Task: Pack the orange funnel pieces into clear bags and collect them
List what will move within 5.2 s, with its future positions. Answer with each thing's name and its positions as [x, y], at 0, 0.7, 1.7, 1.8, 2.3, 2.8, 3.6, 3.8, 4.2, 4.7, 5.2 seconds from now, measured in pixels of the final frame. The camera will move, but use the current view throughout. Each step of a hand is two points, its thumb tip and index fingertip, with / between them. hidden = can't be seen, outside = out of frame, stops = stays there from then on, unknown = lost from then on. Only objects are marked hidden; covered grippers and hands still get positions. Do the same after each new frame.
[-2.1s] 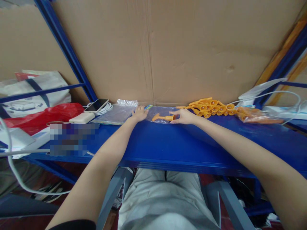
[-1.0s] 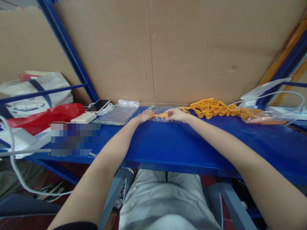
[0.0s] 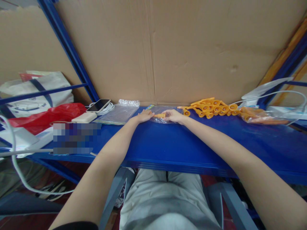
orange funnel piece: [158, 116] [156, 117] [152, 117] [151, 117] [152, 118] stops
left hand: [154, 112]/[152, 110] [154, 113]/[152, 110] [149, 107]/[152, 110] [149, 107]/[151, 112] [148, 109]/[151, 113] [148, 109]/[149, 112] [151, 112]/[151, 113] stops
right hand: [163, 120]/[160, 115] [161, 121]/[163, 117] [161, 118]/[161, 118] [162, 118]/[160, 118] [159, 118]/[159, 119] [156, 116]/[160, 121] [167, 116]/[163, 118] [177, 113]/[173, 117] [183, 113]/[186, 112] [187, 107]/[186, 104] [192, 110]/[190, 110]

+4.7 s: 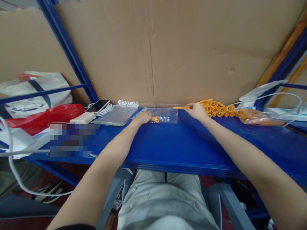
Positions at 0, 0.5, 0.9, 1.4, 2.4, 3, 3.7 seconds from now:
clear plastic bag: [160, 115] [160, 115] [161, 116] [168, 119] stops
orange funnel piece: [153, 118] [153, 119] [153, 119] [157, 122] [161, 121] stops
orange funnel piece: [184, 108] [185, 112] [183, 111] [175, 115] [166, 114] stops
left hand: [150, 112]/[150, 115] [150, 112]/[150, 115] [150, 112]/[150, 115] [156, 112]/[157, 113] [157, 109]/[158, 114] [160, 114]/[162, 112] [160, 114]/[162, 112]
right hand: [186, 108]/[185, 105] [191, 111]/[189, 111] [190, 110]/[186, 109] [177, 117]/[177, 115] [171, 118]/[172, 117] [170, 123]/[166, 122] [171, 120]/[169, 118]

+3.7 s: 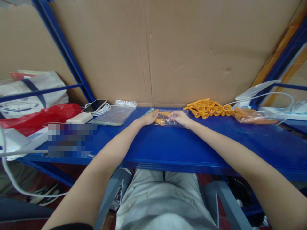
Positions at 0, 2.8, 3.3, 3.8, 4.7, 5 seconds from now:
orange funnel piece: [194, 112] [188, 111] [186, 116] [186, 108] [188, 112] [181, 115]
right hand: [169, 119]/[167, 118] [191, 113]/[190, 111] [190, 116]/[183, 117] [187, 110]/[185, 109] [193, 113]/[189, 113] [184, 115]/[184, 116]

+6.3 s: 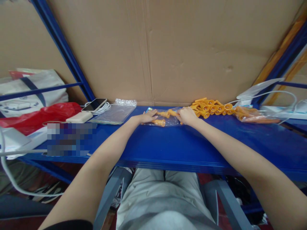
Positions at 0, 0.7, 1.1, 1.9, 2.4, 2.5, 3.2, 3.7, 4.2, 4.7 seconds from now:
clear plastic bag: [166, 118] [166, 119] [167, 117] [167, 116] [167, 116] [167, 116] [167, 116] [163, 114] [157, 113] [157, 113]
orange funnel piece: [158, 122] [159, 124] [160, 122] [160, 121] [160, 122] [160, 122] [160, 121] [155, 119] [150, 117] [150, 117]
orange funnel piece: [162, 114] [164, 116] [163, 115] [162, 115] [164, 116] [164, 116] [163, 115] [158, 113] [152, 111] [152, 111]
orange funnel piece: [175, 114] [172, 114] [169, 113] [168, 111] [168, 112] [168, 112] [166, 112] [161, 111] [156, 109] [156, 109]
orange funnel piece: [195, 111] [195, 111] [195, 111] [195, 111] [195, 111] [195, 111] [195, 111] [185, 110] [186, 115] [184, 110]
left hand: [158, 117]/[158, 110] [160, 116]/[160, 111] [160, 114]/[157, 107] [160, 114]/[156, 108] [161, 114]/[158, 108] [161, 114]/[157, 107] [159, 114]/[158, 109] [154, 112]/[152, 107] [149, 111]/[146, 107] [148, 110]/[146, 107]
right hand: [177, 115]/[179, 116] [174, 115]/[174, 116] [177, 114]/[171, 111] [174, 113]/[176, 111] [176, 112]/[175, 113] [176, 112]/[175, 113] [175, 116]/[171, 112] [185, 107]/[183, 109] [188, 111]/[185, 112] [186, 110]/[182, 110]

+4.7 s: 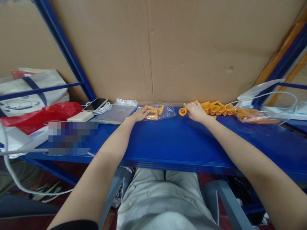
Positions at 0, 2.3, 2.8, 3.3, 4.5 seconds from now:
clear plastic bag: [157, 112] [168, 116] [168, 116] [167, 116] [157, 111]
orange funnel piece: [151, 117] hidden hidden [160, 120] [151, 116]
orange funnel piece: [153, 111] hidden hidden [161, 114] [152, 111]
orange funnel piece: [156, 109] hidden hidden [165, 112] [156, 109]
orange funnel piece: [185, 111] [175, 119] [174, 114] [167, 117] [157, 114]
orange funnel piece: hidden [208, 118] [208, 118] [208, 118] [195, 115]
right hand: [187, 110]/[183, 110] [181, 112]/[184, 118] [178, 112]/[182, 114] [174, 116]/[174, 115] [193, 116]/[193, 111]

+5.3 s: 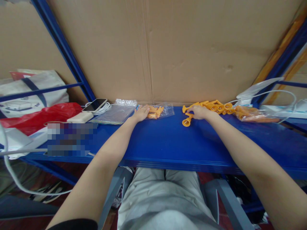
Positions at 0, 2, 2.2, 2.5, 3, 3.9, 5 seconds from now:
clear plastic bag: [156, 111] [165, 112] [167, 113] stops
orange funnel piece: [151, 116] [158, 118] [159, 118] [161, 118] [161, 118] [161, 119] hidden
orange funnel piece: [189, 119] [175, 109] [175, 111] [173, 112] [173, 114] [170, 114] [168, 115]
left hand: [148, 108]/[149, 106] [156, 103]/[160, 107] unknown
right hand: [192, 116]/[185, 113] [180, 111]/[177, 109] [180, 112]/[177, 111] [180, 114]/[173, 112] [176, 113]/[175, 113] [177, 115]/[177, 113] [174, 118]/[175, 119]

